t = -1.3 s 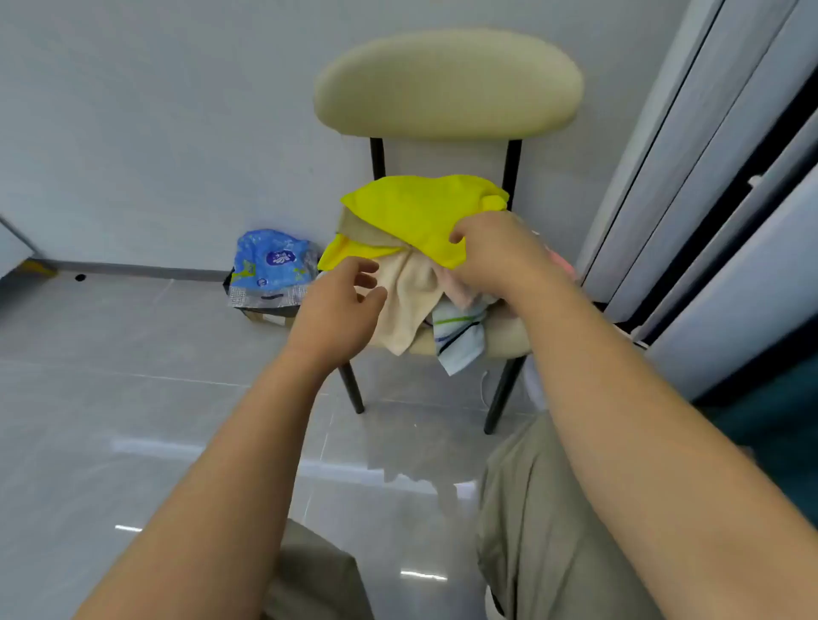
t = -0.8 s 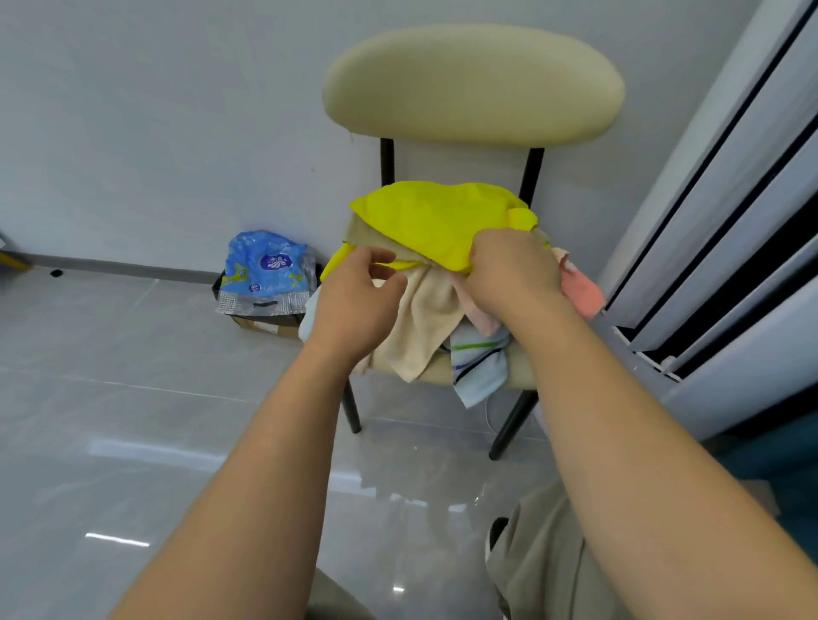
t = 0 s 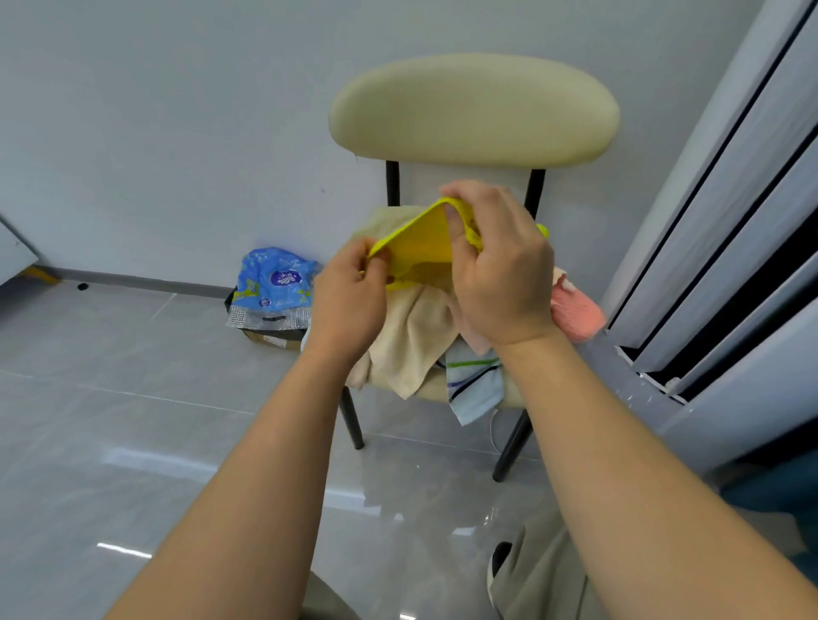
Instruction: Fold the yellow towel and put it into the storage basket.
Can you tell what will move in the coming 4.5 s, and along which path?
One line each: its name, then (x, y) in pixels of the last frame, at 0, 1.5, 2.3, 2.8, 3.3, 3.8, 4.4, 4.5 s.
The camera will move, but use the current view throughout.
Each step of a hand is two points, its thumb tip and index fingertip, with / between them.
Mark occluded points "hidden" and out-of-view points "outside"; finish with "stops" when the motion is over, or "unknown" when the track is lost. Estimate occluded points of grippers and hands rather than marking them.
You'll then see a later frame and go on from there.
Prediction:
yellow towel: (422, 245) (156, 391) (257, 405) (250, 401) (253, 407) (277, 387) (262, 432) (265, 445)
left hand: (379, 253)/(394, 260) (23, 347)/(7, 388) (206, 322)/(223, 339) (133, 303)/(158, 317) (158, 320)/(149, 337) (203, 379)/(241, 375) (135, 379)/(170, 361) (160, 387)/(193, 374)
right hand: (456, 198)/(452, 187) (176, 315)/(166, 326) (247, 370)/(280, 376) (314, 377)/(331, 385) (303, 365)/(270, 332) (311, 359)/(271, 334) (306, 374)/(283, 392) (304, 379)/(287, 398)

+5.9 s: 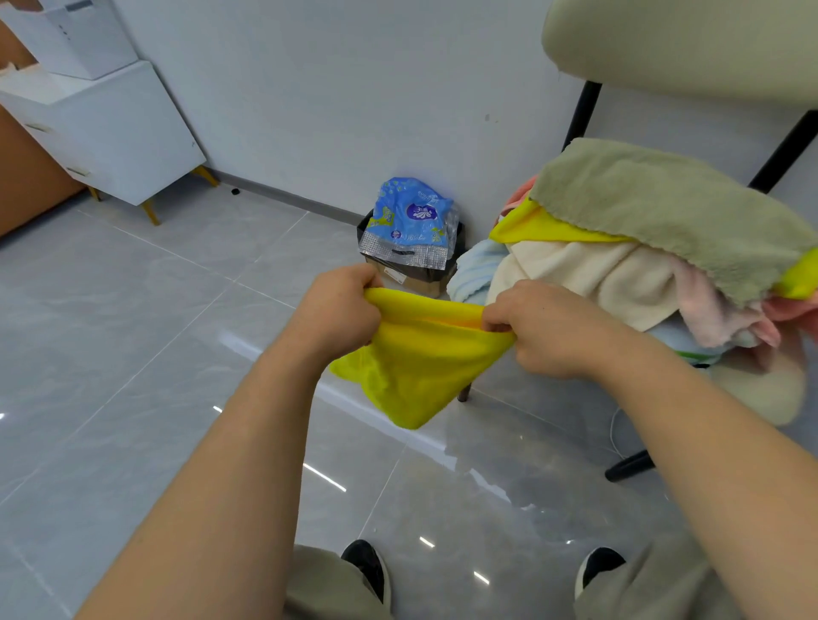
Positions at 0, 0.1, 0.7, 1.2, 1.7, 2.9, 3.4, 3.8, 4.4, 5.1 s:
yellow towel: (422, 350) (421, 348) (442, 341) (447, 351) (437, 352) (439, 334) (432, 348) (441, 382) (484, 294) (471, 290)
left hand: (352, 315)/(379, 302) (349, 313)/(376, 298) (403, 302)/(407, 268) (418, 298)/(425, 283) (408, 311)/(403, 296) (374, 285)/(379, 280) (423, 293)/(409, 280) (454, 322)/(419, 292) (445, 313)/(443, 287) (399, 314)/(391, 307)
right hand: (520, 336)/(490, 339) (494, 345)/(474, 329) (479, 302)/(483, 298) (466, 309)/(488, 305) (493, 316)/(523, 329) (501, 314)/(511, 309) (478, 353)/(477, 303) (445, 306)/(442, 304) (551, 193)/(547, 195) (548, 198)/(545, 193)

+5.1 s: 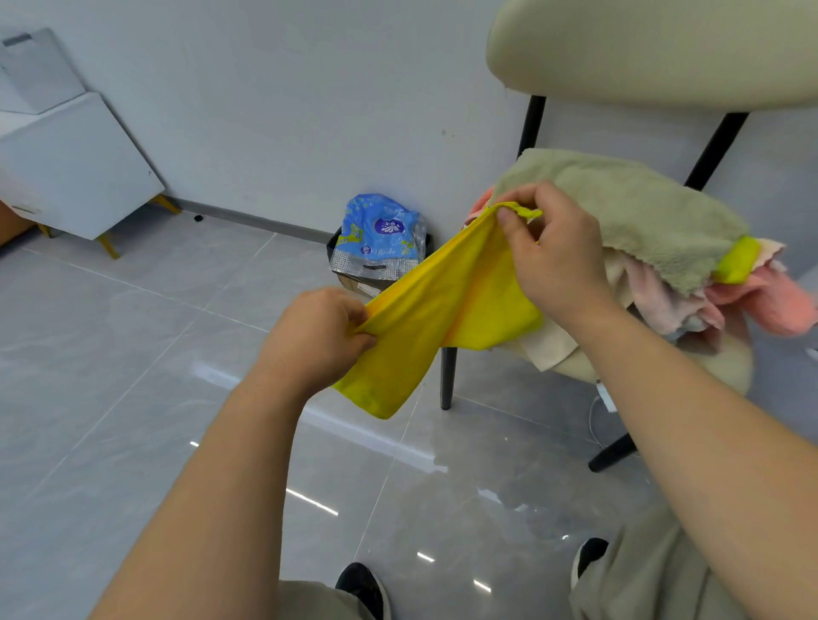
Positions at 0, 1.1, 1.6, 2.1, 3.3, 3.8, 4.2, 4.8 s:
yellow towel: (441, 300) (394, 292) (368, 327) (375, 329) (422, 354) (436, 372) (428, 377) (386, 367)
left hand: (374, 330)/(365, 324) (250, 256)/(249, 275) (220, 261)/(212, 295) (236, 283)/(249, 272) (373, 291)/(399, 298) (419, 297)/(419, 279) (417, 321)/(410, 276) (344, 307)/(359, 293)
right hand: (504, 208)/(500, 204) (531, 216)/(535, 219) (524, 252)/(524, 245) (510, 255)/(499, 241) (473, 330)/(446, 326) (427, 319)/(442, 309) (420, 330)/(443, 304) (427, 359)/(454, 351)

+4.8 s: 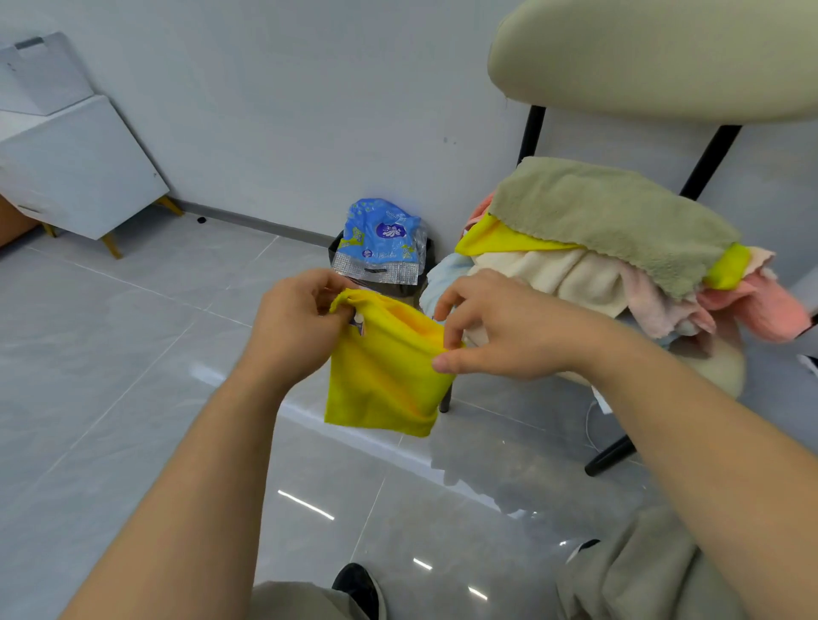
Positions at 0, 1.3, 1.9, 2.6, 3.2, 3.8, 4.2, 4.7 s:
yellow towel: (386, 364) (410, 364) (403, 341) (393, 361) (414, 349) (450, 292) (467, 287) (455, 308)
left hand: (346, 306)/(361, 293) (361, 312)/(362, 315) (351, 306)/(357, 309) (384, 309)/(373, 314) (397, 359)/(390, 348) (355, 248)/(388, 271) (404, 309)/(409, 286) (383, 261)/(361, 263)
right hand: (426, 357)/(452, 350) (444, 326)/(441, 316) (445, 298)/(443, 292) (447, 347)/(433, 310) (429, 284)/(427, 279) (504, 209)/(506, 210) (524, 174)/(525, 178) (513, 239)/(523, 231)

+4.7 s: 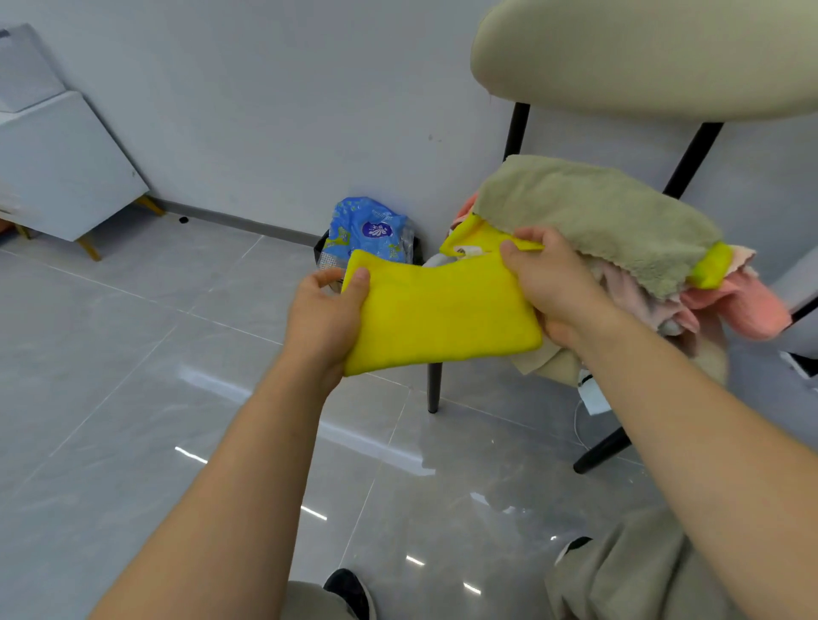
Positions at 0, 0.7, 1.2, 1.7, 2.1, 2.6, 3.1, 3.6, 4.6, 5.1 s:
yellow towel: (441, 311) (429, 306) (436, 315) (433, 272) (423, 280) (425, 288) (407, 310) (305, 294) outside outside
left hand: (366, 264)/(345, 266) (368, 316)/(374, 288) (379, 334)/(377, 301) (372, 275)/(372, 260) (363, 267)/(363, 272) (374, 291)/(362, 264) (355, 334)/(359, 320) (241, 329)/(255, 317) outside outside
right hand: (499, 240)/(509, 231) (490, 313)/(470, 249) (496, 321)/(476, 287) (493, 272)/(475, 250) (477, 255)/(469, 267) (477, 263)/(475, 239) (458, 326)/(451, 302) (386, 310)/(351, 273) outside outside

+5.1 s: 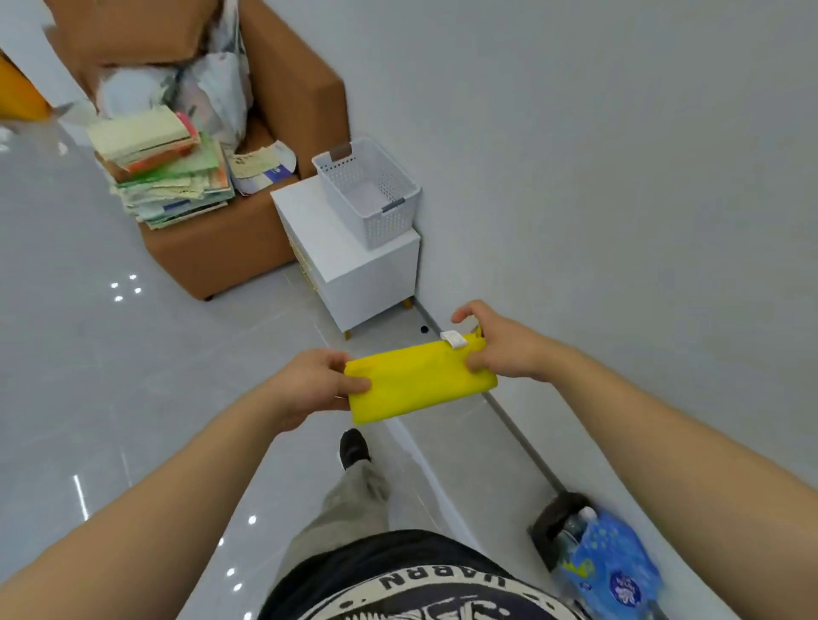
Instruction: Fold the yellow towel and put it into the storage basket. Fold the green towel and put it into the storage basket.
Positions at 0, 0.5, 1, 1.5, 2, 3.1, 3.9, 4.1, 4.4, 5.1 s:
yellow towel: (419, 378) (378, 183) (370, 184) (386, 218) (388, 222) (382, 221) (383, 207) (383, 207) (383, 207) hidden
left hand: (369, 384)/(367, 373) (342, 188)/(341, 185) (346, 179)/(347, 176) (361, 213)/(362, 217) (358, 222)/(359, 227) (360, 222)/(356, 227) (339, 163)/(341, 167) (360, 195)/(363, 199) (381, 318)/(376, 318) outside
right hand: (472, 362)/(455, 326) (402, 157)/(407, 164) (384, 170)/(383, 177) (393, 200)/(393, 202) (391, 205)/(390, 211) (383, 203)/(380, 204) (368, 184)/(373, 193) (385, 229)/(386, 240) (391, 367)/(388, 369) outside

